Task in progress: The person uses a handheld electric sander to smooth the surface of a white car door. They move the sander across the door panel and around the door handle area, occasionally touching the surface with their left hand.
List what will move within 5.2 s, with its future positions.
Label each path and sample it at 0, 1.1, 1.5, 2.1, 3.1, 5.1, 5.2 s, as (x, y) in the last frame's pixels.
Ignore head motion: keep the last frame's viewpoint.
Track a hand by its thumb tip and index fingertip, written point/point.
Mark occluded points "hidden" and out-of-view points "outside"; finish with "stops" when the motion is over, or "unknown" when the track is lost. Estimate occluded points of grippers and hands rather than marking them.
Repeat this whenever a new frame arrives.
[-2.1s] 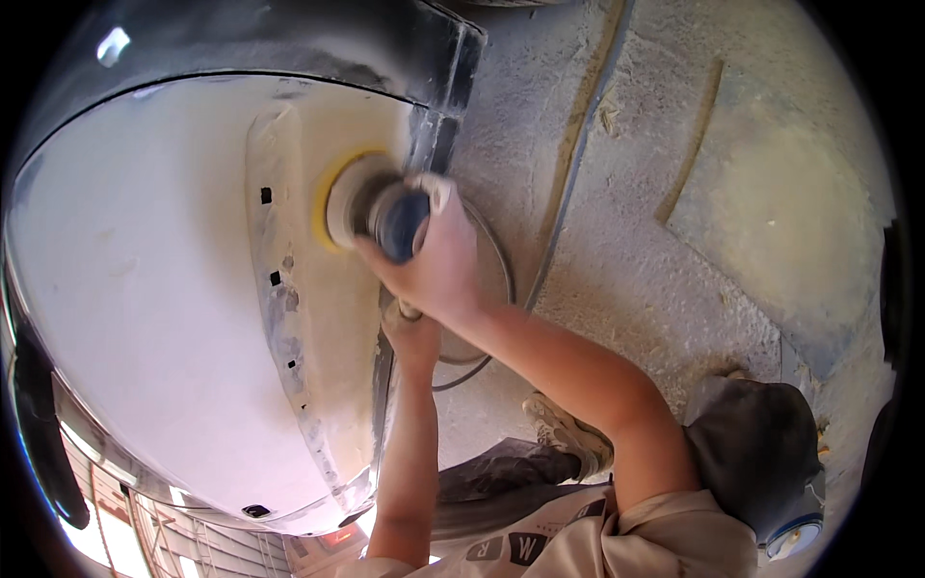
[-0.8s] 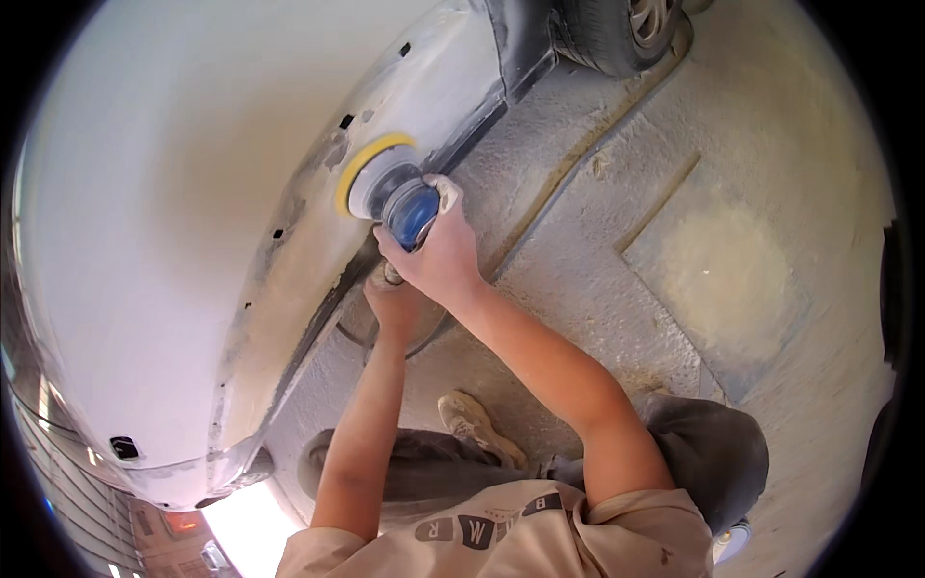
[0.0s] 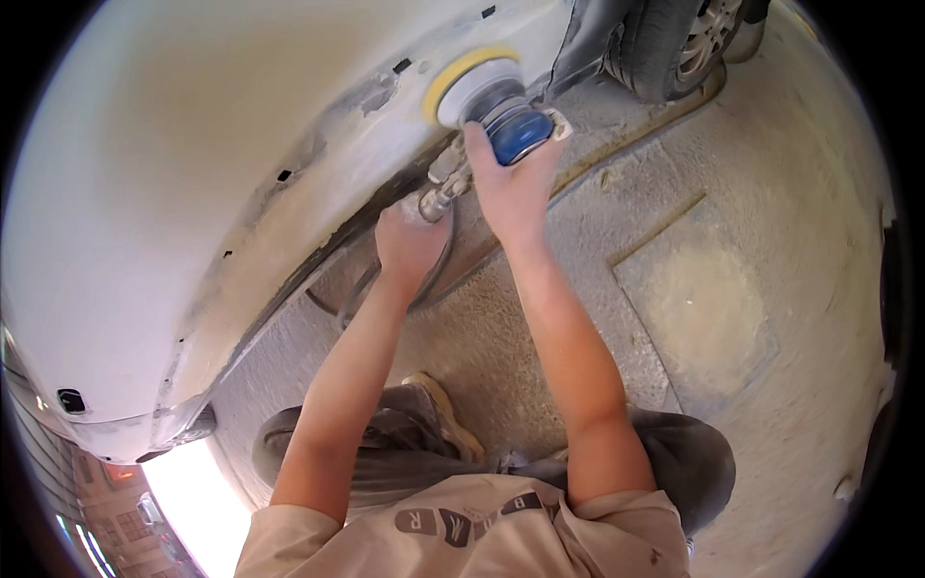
blue orbital sander with yellow pad: (494, 110) (480, 131) (499, 120) (476, 138) (489, 132) (474, 108) (481, 101)
left hand: (436, 207)/(426, 207) (437, 222)/(423, 220) (447, 208)/(431, 203) (430, 225)/(415, 225) (438, 223)/(419, 217) (420, 205)/(401, 199) (420, 203)/(401, 199)
right hand: (470, 132)/(523, 110) (442, 146)/(503, 133) (465, 126)/(522, 119) (427, 151)/(501, 132) (442, 140)/(485, 136) (487, 108)/(530, 113) (491, 102)/(533, 109)

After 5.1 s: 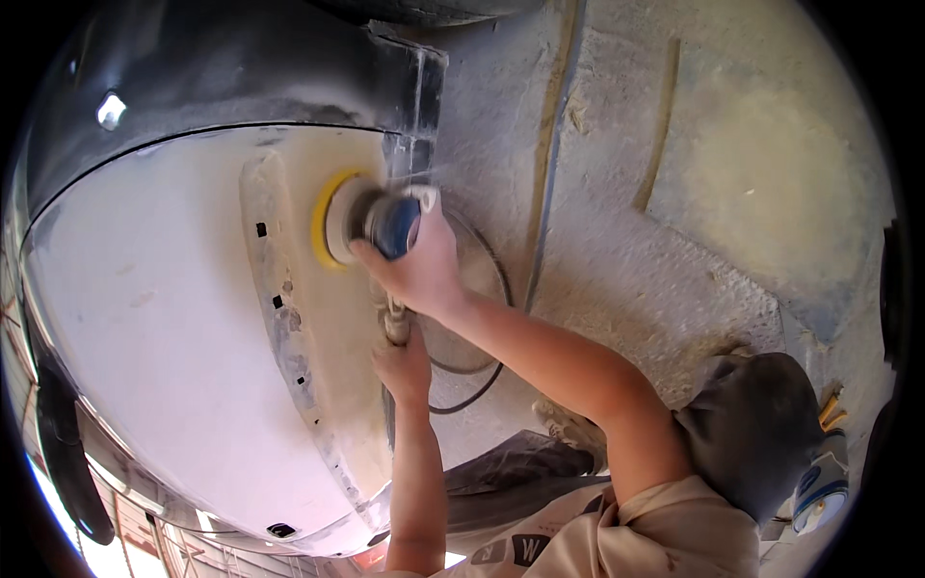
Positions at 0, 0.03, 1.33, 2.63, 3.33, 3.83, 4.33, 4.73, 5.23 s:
blue orbital sander with yellow pad: (371, 221) (370, 210) (358, 160) (349, 181) (359, 279) (371, 294) (364, 298) (365, 303) (379, 318)
left hand: (409, 310)/(399, 309) (408, 308)/(399, 310) (389, 296)/(378, 306) (396, 298)/(389, 304) (410, 346)/(402, 353) (418, 345)/(412, 347) (424, 326)/(407, 319) (438, 315)/(423, 309) (437, 320)/(416, 310)
right hand: (358, 240)/(398, 193) (357, 231)/(399, 185) (348, 185)/(400, 152) (343, 205)/(393, 162) (355, 288)/(391, 238) (362, 312)/(393, 262) (356, 321)/(382, 266) (356, 332)/(372, 283) (366, 354)/(372, 312)

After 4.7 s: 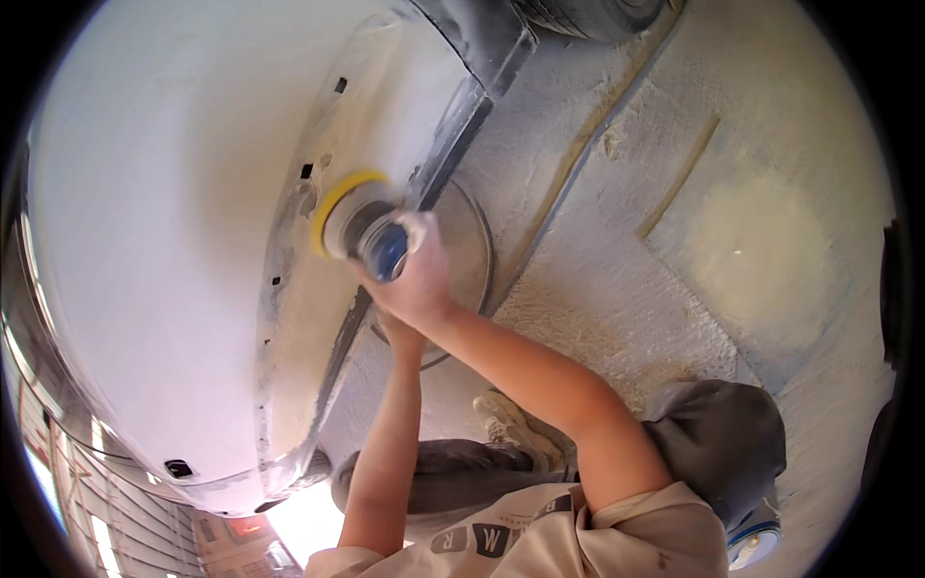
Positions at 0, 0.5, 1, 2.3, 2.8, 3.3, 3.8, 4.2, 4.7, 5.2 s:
blue orbital sander with yellow pad: (367, 231) (370, 254) (375, 274) (418, 213) (425, 205) (431, 202) (451, 171) (441, 168) (409, 193) (387, 223)
left hand: (428, 273)/(413, 263) (422, 280)/(401, 265) (409, 292)/(406, 286) (420, 284)/(422, 282) (444, 275)/(430, 275) (436, 277)/(425, 281) (452, 247)/(444, 253) (453, 243)/(444, 243) (434, 259)/(421, 250) (418, 280)/(406, 272)
right hand: (355, 253)/(398, 206) (350, 283)/(382, 237) (355, 305)/(386, 260) (363, 265)/(415, 220) (372, 263)/(418, 218) (376, 253)/(417, 214) (404, 209)/(442, 177) (400, 204)/(441, 170) (381, 222)/(432, 180) (369, 246)/(417, 206)

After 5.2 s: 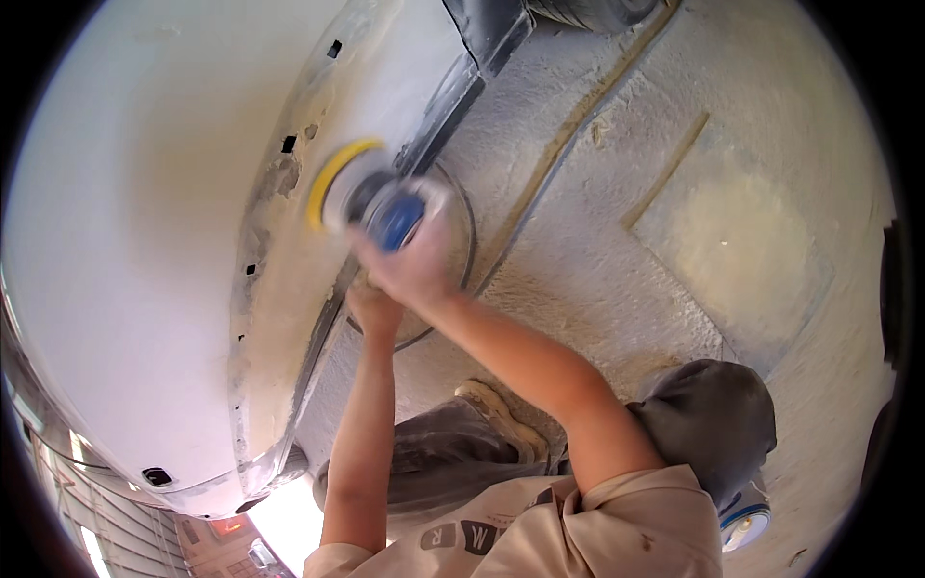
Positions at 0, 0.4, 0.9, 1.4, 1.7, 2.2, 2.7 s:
blue orbital sander with yellow pad: (371, 202) (360, 232) (351, 234) (364, 202) (371, 200) (359, 224) (356, 231)
left hand: (402, 263)/(388, 255) (380, 293)/(369, 297) (367, 299)/(357, 301) (367, 285)/(353, 285) (366, 289)/(350, 289) (364, 304)/(347, 305) (371, 301)/(361, 301)
right hand: (355, 226)/(407, 183) (343, 252)/(394, 208) (343, 249)/(393, 208) (357, 214)/(408, 184) (359, 213)/(413, 182) (356, 229)/(407, 197) (349, 244)/(396, 208)

